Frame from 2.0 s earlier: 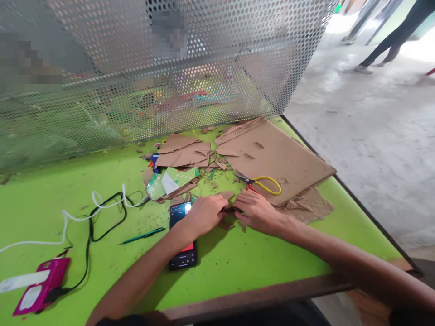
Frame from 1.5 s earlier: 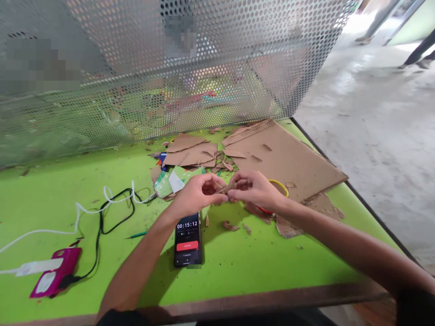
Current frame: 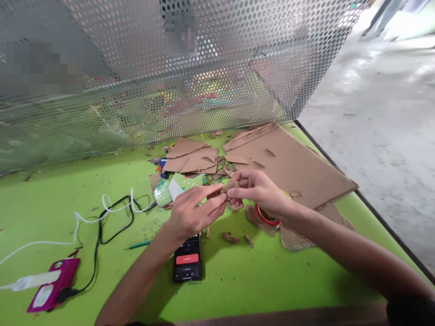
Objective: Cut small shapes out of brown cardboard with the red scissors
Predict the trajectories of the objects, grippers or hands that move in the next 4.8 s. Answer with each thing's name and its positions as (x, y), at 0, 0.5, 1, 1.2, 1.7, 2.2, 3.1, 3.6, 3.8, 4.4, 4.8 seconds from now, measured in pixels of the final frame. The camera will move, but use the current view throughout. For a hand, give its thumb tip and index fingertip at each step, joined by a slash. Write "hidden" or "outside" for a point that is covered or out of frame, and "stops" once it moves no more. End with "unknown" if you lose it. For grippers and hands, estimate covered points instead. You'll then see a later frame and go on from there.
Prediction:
red and yellow handled scissors: (264, 209) (264, 209) (264, 209) (264, 209) (264, 209) (264, 209) (264, 209) (264, 209) (264, 209) (262, 198) (266, 199)
small brown cardboard piece: (226, 189) (228, 190) (228, 192) (230, 195) (230, 196) (230, 197) (228, 198) (225, 197) (226, 197) (228, 177) (230, 160)
left hand: (224, 202)/(227, 197) (223, 202)/(225, 199) (221, 203)/(223, 202) (222, 205)/(225, 205) (220, 209)/(222, 208) (218, 209)/(222, 208) (217, 207)/(223, 210) (222, 204)/(222, 203) (223, 205)/(223, 205) (221, 186)/(225, 187) (225, 169)/(229, 169)
right hand: (224, 193)/(231, 191) (235, 177)/(230, 178) (234, 181)/(232, 182) (235, 183)/(230, 187) (236, 187)/(230, 188) (237, 183)/(230, 188) (234, 192)/(230, 190) (233, 205)/(228, 203) (232, 206)/(228, 207) (266, 203)/(264, 201) (260, 197)/(256, 192)

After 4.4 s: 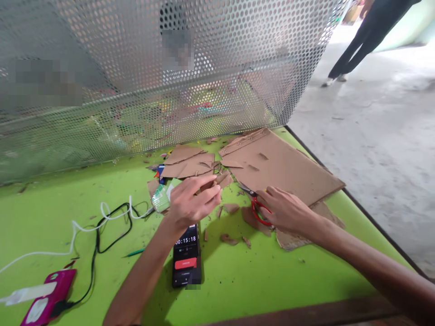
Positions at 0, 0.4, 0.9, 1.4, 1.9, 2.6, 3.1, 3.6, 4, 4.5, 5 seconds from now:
red and yellow handled scissors: (258, 200) (260, 200) (236, 184) (236, 182) (238, 180) (237, 180) (237, 181) (237, 179) (250, 165) (263, 168) (264, 173)
small brown cardboard piece: (223, 180) (224, 163) (218, 160) (219, 161) (221, 161) (221, 161) (222, 160) (223, 161) (222, 163) (225, 173) (230, 183)
left hand: (217, 189)/(220, 189) (220, 172)/(223, 172) (214, 168)/(215, 168) (218, 174)/(218, 170) (222, 174)/(221, 170) (223, 173)/(221, 174) (221, 173)/(223, 171) (224, 172)/(224, 171) (218, 173)/(219, 173) (217, 183)/(219, 183) (224, 191)/(223, 191)
right hand: (261, 204)/(259, 203) (256, 199)/(251, 195) (218, 175)/(220, 184) (218, 174)/(222, 185) (221, 173)/(224, 183) (221, 168)/(227, 184) (221, 169)/(227, 184) (223, 168)/(231, 184) (236, 155)/(241, 169) (237, 170)/(232, 166) (238, 182)/(236, 180)

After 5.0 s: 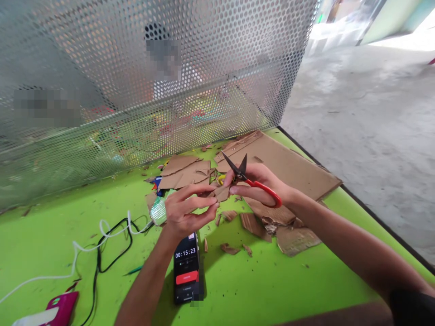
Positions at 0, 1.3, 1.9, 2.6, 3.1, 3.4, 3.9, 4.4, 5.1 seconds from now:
red and yellow handled scissors: (251, 182) (250, 180) (248, 184) (245, 187) (244, 192) (242, 195) (238, 194) (238, 201) (239, 203)
small brown cardboard piece: (221, 193) (214, 191) (207, 187) (206, 186) (208, 183) (209, 183) (200, 189) (208, 194) (214, 194)
left hand: (216, 201)/(215, 201) (223, 199)/(215, 187) (220, 191)/(214, 187) (218, 191)/(212, 182) (215, 189)/(209, 198) (213, 189)/(208, 195) (198, 182)/(191, 187) (214, 195)/(203, 194) (220, 199)/(208, 197)
right hand: (228, 192)/(226, 189) (222, 196)/(229, 180) (220, 195)/(227, 181) (215, 197)/(227, 183) (213, 199)/(226, 187) (210, 203)/(223, 191) (212, 193)/(217, 193) (220, 211)/(229, 211) (217, 210)/(223, 209)

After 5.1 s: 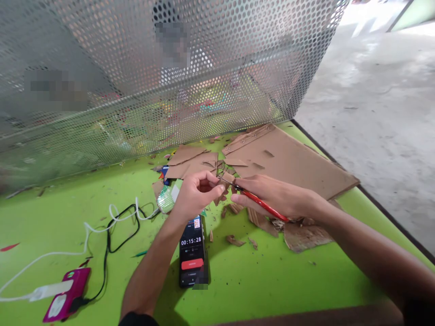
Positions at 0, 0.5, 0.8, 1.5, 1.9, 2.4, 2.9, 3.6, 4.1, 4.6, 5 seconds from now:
red and yellow handled scissors: (251, 196) (251, 196) (251, 196) (252, 196) (251, 195) (251, 186) (255, 184) (256, 184) (252, 186) (243, 198) (243, 199)
left hand: (230, 191)/(217, 188) (230, 191)/(217, 188) (228, 191)/(217, 189) (228, 190)/(215, 187) (228, 187)/(214, 185) (227, 188)/(215, 187) (228, 185)/(220, 186) (228, 185)/(220, 187) (221, 181)/(213, 183) stops
right hand: (228, 201)/(232, 201) (228, 200)/(232, 200) (227, 200)/(233, 200) (226, 194)/(242, 201) (226, 194)/(244, 201) (228, 185)/(247, 194) (233, 183)/(230, 186) (229, 189)/(232, 186) (228, 182)/(231, 188) (221, 196)/(232, 200) (221, 195)/(230, 200)

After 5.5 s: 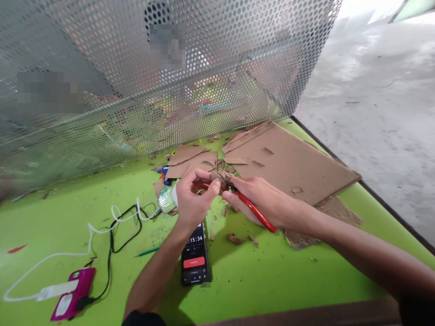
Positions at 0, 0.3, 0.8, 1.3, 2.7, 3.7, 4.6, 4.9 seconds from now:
red and yellow handled scissors: (243, 197) (242, 198) (242, 198) (242, 196) (243, 194) (254, 177) (261, 174) (261, 174)
small brown cardboard piece: (220, 181) (221, 180) (221, 181) (220, 181) (221, 185) (228, 191) (232, 186) (232, 186)
left hand: (220, 180)/(213, 183) (220, 180)/(214, 183) (220, 180)/(215, 183) (222, 179)/(214, 183) (222, 179)/(211, 183) (235, 187)/(223, 190) (234, 192)/(231, 176) (234, 191)/(231, 176)
right hand: (221, 194)/(229, 197) (222, 195)/(229, 196) (219, 193)/(229, 197) (219, 189)/(231, 194) (225, 184)/(238, 198) (226, 185)/(227, 180) (229, 179)/(235, 175) (229, 180)/(235, 175)

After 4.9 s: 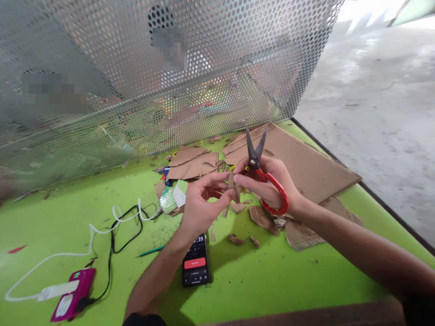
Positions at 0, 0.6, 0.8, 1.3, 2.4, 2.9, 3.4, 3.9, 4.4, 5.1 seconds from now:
red and yellow handled scissors: (262, 175) (265, 173) (266, 173) (266, 173) (258, 189) (263, 191) (258, 190) (257, 189) (255, 188) (265, 186)
small brown cardboard piece: (233, 187) (234, 183) (233, 182) (232, 183) (215, 178) (224, 185) (227, 184) (228, 184) (228, 183) (225, 181)
left hand: (235, 191)/(232, 176) (236, 190)/(231, 170) (235, 190)/(231, 171) (233, 189)/(231, 171) (212, 184)/(215, 167) (221, 191)/(227, 176) (225, 191)/(229, 174) (226, 191)/(229, 174) (227, 191)/(230, 174) (225, 189)/(227, 171)
right hand: (231, 180)/(236, 175) (232, 176)/(240, 172) (233, 176)/(240, 171) (231, 178)/(239, 171) (237, 196)/(237, 191) (241, 200)/(239, 197) (239, 197)/(243, 199) (237, 199)/(239, 200) (235, 198)/(240, 200) (244, 194)/(249, 194)

